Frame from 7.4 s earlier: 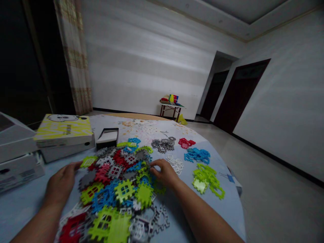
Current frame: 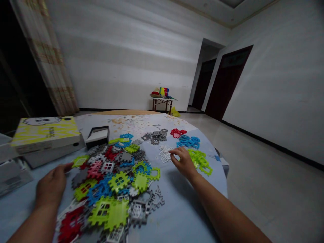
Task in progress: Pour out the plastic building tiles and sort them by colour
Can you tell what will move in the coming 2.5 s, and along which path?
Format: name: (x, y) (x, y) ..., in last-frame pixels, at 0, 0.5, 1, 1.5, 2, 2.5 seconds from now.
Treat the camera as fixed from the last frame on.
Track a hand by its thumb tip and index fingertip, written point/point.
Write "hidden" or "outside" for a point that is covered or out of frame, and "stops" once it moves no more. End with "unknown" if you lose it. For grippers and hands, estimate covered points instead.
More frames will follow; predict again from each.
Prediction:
lime green solid square tile: (141, 182) (141, 182) (139, 182) (140, 180) (146, 159) (189, 164)
left hand: (63, 167)/(71, 164) (63, 168)/(72, 165) (70, 162)/(75, 159) (141, 190)/(143, 169) (153, 164)/(149, 149) (184, 150)/(179, 137)
right hand: (172, 155)/(169, 153) (143, 193)/(139, 176) (144, 194)/(139, 175) (156, 172)/(153, 166) (160, 176)/(156, 171) (161, 175)/(155, 171)

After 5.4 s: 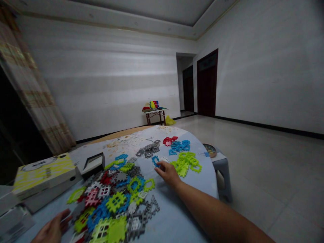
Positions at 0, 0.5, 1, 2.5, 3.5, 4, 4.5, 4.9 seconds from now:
lime green square frame tile: (149, 185) (149, 185) (149, 185) (149, 185) (149, 185) (150, 185) (170, 162) hidden
small blue gear tile: hidden hidden hidden (149, 170) (174, 152) stops
right hand: (156, 169)/(156, 165) (166, 149)/(166, 145) (146, 181)/(143, 179) (155, 169)/(152, 167) (161, 164)/(157, 162) (150, 194)/(146, 180) (172, 168)/(170, 157) (163, 168)/(161, 159)

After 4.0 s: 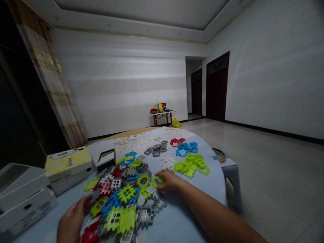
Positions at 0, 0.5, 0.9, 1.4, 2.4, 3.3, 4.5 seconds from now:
lime green square frame tile: (158, 182) (178, 162) hidden hidden hidden hidden hidden
right hand: (158, 189)/(154, 176) (179, 167)/(178, 157) (171, 166)/(169, 158) (150, 187)/(143, 183) (178, 160)/(177, 154) (152, 192)/(151, 190) (178, 166)/(179, 164)

